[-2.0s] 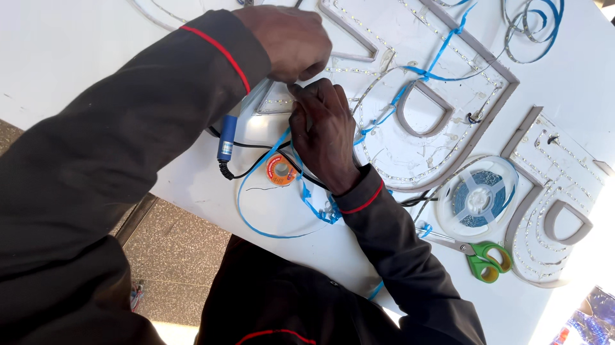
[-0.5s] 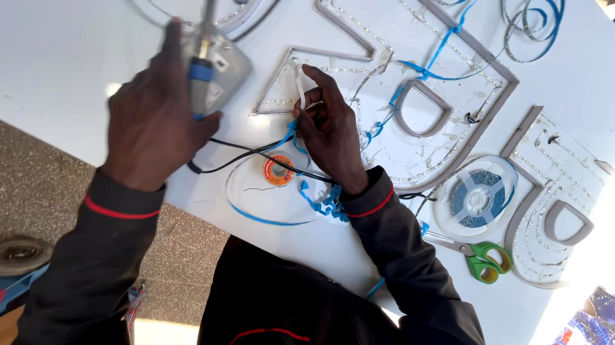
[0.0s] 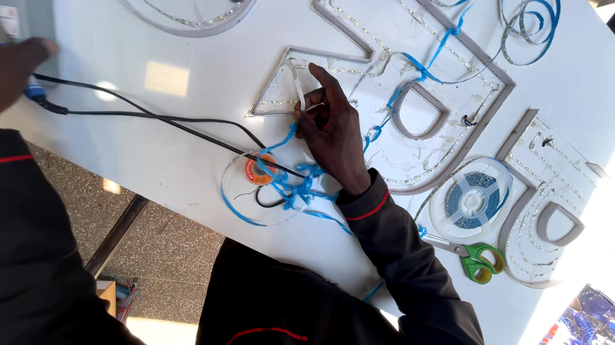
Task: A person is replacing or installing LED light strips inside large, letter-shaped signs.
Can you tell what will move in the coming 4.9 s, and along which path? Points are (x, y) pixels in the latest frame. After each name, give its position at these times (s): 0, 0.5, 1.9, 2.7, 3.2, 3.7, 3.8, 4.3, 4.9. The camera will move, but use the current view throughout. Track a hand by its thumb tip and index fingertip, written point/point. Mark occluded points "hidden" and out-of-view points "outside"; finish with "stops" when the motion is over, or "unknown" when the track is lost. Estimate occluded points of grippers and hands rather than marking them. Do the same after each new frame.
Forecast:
blue soldering iron with metal stand: (17, 72) (9, 46) stops
white LED strip: (300, 91) (295, 84) (301, 83) (295, 88) (261, 90) (284, 86) (288, 88) (286, 97) (283, 83)
left hand: (57, 42)/(54, 42) (251, 64)/(263, 72) (271, 57)/(306, 61) (278, 54)/(286, 66) (268, 54)/(273, 63) (298, 52)/(296, 56) (303, 49)/(301, 58) (292, 53)/(292, 67) (275, 59)/(307, 55)
right hand: (301, 112)/(309, 69) (310, 110)/(298, 81) (321, 110)/(304, 81) (325, 93)/(325, 57) (317, 84)/(314, 78) (288, 92)/(285, 90) (293, 98)/(286, 89) (294, 110)/(291, 100) (296, 110)/(281, 83)

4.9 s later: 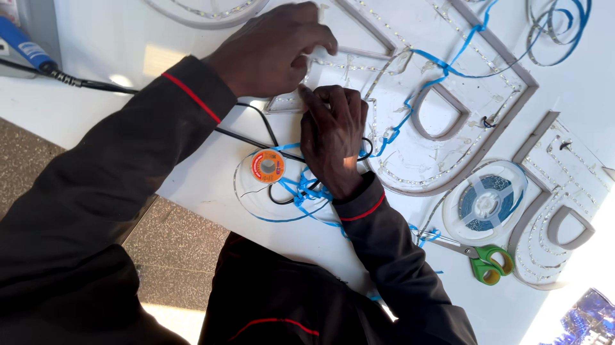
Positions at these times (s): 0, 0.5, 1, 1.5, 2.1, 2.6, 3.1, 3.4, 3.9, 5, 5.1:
white LED strip: (302, 86) (294, 88) (283, 94) (305, 85) (303, 87) (316, 82) (317, 84) (329, 83) (336, 85) (459, 92) (454, 92)
blue backing tape ribbon: (445, 68) (445, 68) (445, 68) (445, 68) (445, 68) (445, 68) (445, 68) (445, 68) (445, 68) (547, 106) (529, 105)
left hand: (294, 61)/(327, 58) (294, 51)/(302, 64) (291, 57)/(303, 59) (289, 64)/(303, 76) (288, 78)/(300, 87) (293, 81)/(301, 81) (301, 76)/(294, 83) (296, 81)/(293, 86) (293, 77)/(310, 72) (311, 94)/(310, 103) (334, 88)/(327, 92)
right hand: (314, 114)/(301, 87) (307, 113)/(292, 90) (290, 118)/(283, 98) (319, 105)/(306, 91) (334, 110)/(302, 97) (334, 83)/(329, 83) (332, 84)/(327, 84) (349, 81)/(351, 86) (368, 93)/(359, 93) (583, 102)/(587, 96) (548, 125)/(577, 88)

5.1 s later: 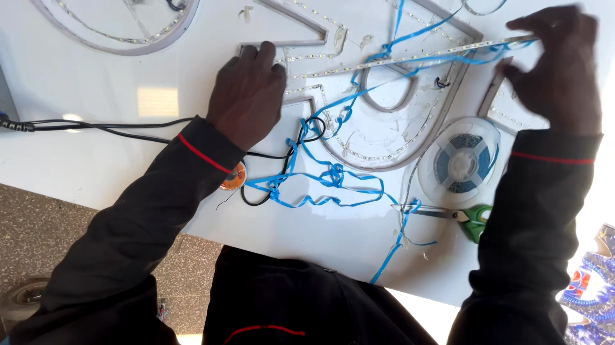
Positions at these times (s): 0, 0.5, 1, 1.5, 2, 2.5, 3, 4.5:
white LED strip: (394, 61) (330, 71) (338, 74) (349, 76) (338, 84) (337, 87) (365, 127) (354, 133)
blue backing tape ribbon: (471, 58) (452, 61) (452, 61) (452, 61) (452, 61) (452, 61) (425, 93) (461, 105)
left hand: (278, 84)/(271, 89) (312, 69)/(306, 70) (326, 70)/(315, 71) (337, 74)/(336, 78) (311, 72)/(329, 79) (334, 76)/(331, 75) stops
right hand: (500, 73)/(516, 29) (358, 69)/(344, 66) (358, 73)/(348, 71) (359, 79)/(356, 78) (353, 104)/(344, 86) (344, 119)/(341, 88) (413, 182)/(399, 162) (461, 164)/(447, 163)

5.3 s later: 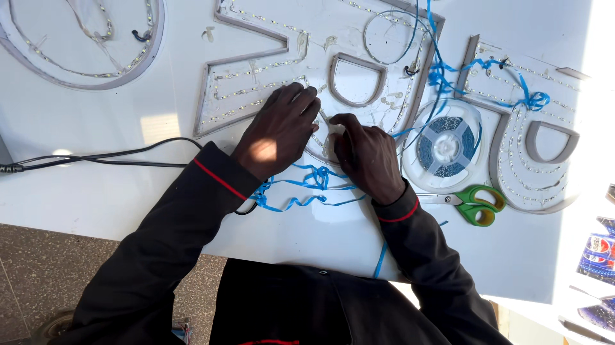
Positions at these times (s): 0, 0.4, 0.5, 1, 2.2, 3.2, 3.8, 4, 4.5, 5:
white LED strip: (323, 117) (335, 137) (338, 139) (355, 143) (362, 143) (374, 140) (378, 135) (380, 140) stops
left hand: (316, 123)/(316, 109) (325, 144)/(320, 120) (329, 153)/(323, 124) (341, 185)/(329, 129) (355, 186)/(339, 134) (373, 189)/(358, 136) (370, 190)/(364, 137) (369, 189)/(365, 138) (366, 185)/(362, 136) (368, 184)/(363, 135)
right hand: (339, 134)/(334, 121) (345, 151)/(345, 148) (348, 154)/(351, 154) (379, 155)/(384, 155) (390, 152)/(393, 156) (398, 149)/(391, 124) (391, 134)/(398, 133) (400, 121)/(402, 125) (435, 105)/(431, 104) (408, 112)/(408, 97)

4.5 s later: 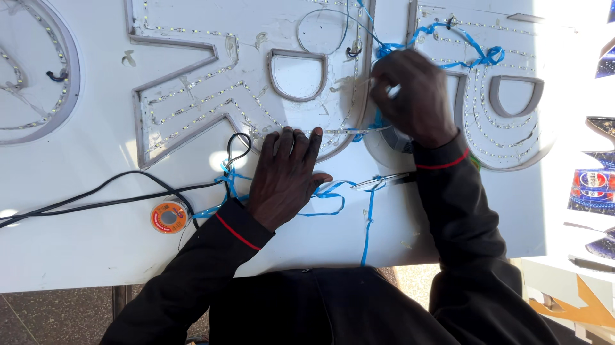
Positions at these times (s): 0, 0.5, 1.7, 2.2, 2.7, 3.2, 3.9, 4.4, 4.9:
white LED strip: (338, 131) (339, 130) (330, 131) (327, 126) (327, 119) (329, 114) (337, 86) (337, 93) (342, 82)
blue backing tape ribbon: (432, 27) (432, 27) (432, 27) (432, 27) (432, 27) (432, 27) (432, 27) (431, 25) (383, 9)
left hand: (334, 177)/(317, 129) (335, 175)/(318, 127) (301, 130)/(306, 126) (297, 128)/(301, 129) (305, 123)/(298, 121) (314, 120)/(309, 108) (328, 142)/(328, 116) stops
right hand: (384, 81)/(380, 81) (359, 94)/(354, 79) (353, 127)/(347, 125) (358, 120)/(353, 119) (349, 103)/(352, 105) (345, 93)/(347, 95) (354, 62)/(352, 60) (364, 67)/(365, 69) (387, 42)/(367, 36)

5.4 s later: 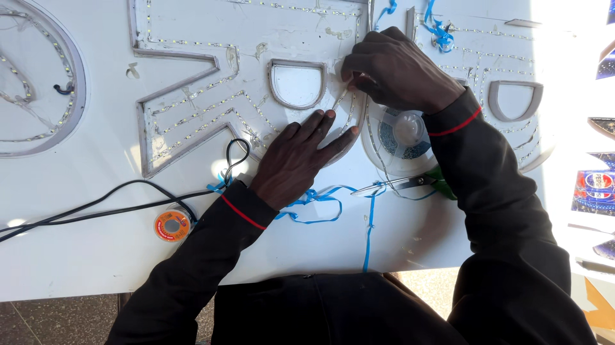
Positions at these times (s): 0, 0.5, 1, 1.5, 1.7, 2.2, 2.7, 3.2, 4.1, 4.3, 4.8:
white LED strip: (341, 96) (337, 97) (342, 90) (338, 87) (340, 82) (342, 60) (345, 25) (347, 41) (349, 10) (351, 9) (363, 14)
blue backing tape ribbon: (437, 31) (437, 31) (437, 31) (437, 31) (437, 31) (437, 31) (437, 31) (437, 31) (440, 30) (440, 26) (430, 11)
left hand: (310, 146)/(349, 127) (316, 143)/(351, 116) (315, 141)/(341, 114) (323, 133)/(348, 103) (333, 129)/(347, 101) (338, 113)/(350, 83) (309, 36)/(333, 17) (329, 44)/(338, 43) (347, 31)/outside (346, 34)/outside (359, 41)/(345, 36)
right hand: (354, 83)/(349, 81) (344, 70)/(346, 71) (356, 69)/(352, 72) (347, 69)/(348, 65) (350, 60)/(349, 61) (369, 41)/(357, 45) unknown

